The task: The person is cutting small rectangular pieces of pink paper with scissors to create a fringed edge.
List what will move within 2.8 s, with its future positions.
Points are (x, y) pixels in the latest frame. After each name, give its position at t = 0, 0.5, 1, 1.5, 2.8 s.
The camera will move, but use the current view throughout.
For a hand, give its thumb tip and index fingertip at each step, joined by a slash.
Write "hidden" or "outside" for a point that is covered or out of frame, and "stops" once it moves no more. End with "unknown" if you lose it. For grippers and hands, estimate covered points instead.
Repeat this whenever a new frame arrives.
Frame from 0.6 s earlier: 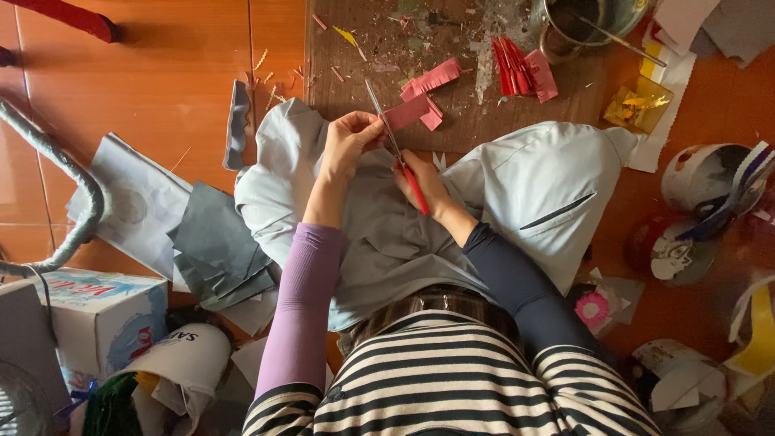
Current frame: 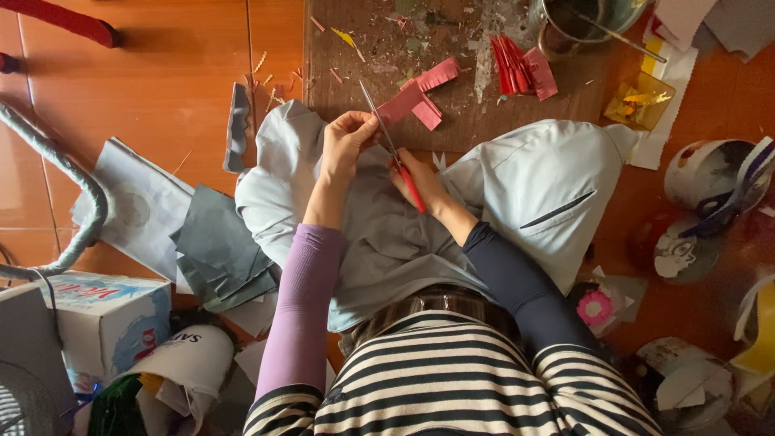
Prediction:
red-handled scissors: (396, 157) (399, 156) (443, 139) (436, 140) (396, 133)
pink paper strip: (398, 105) (401, 104) (430, 80) stops
pink paper strip: (427, 114) (427, 114) (427, 114) (383, 102) hidden
left hand: (373, 118)/(373, 120) (375, 112)/(376, 114) (402, 91)/(395, 81) (365, 104)/(362, 102) (370, 145)/(375, 141)
right hand: (390, 173)/(391, 162) (392, 171)/(393, 166) (429, 155)/(428, 147) (422, 153)/(423, 147) (382, 150)/(388, 129)

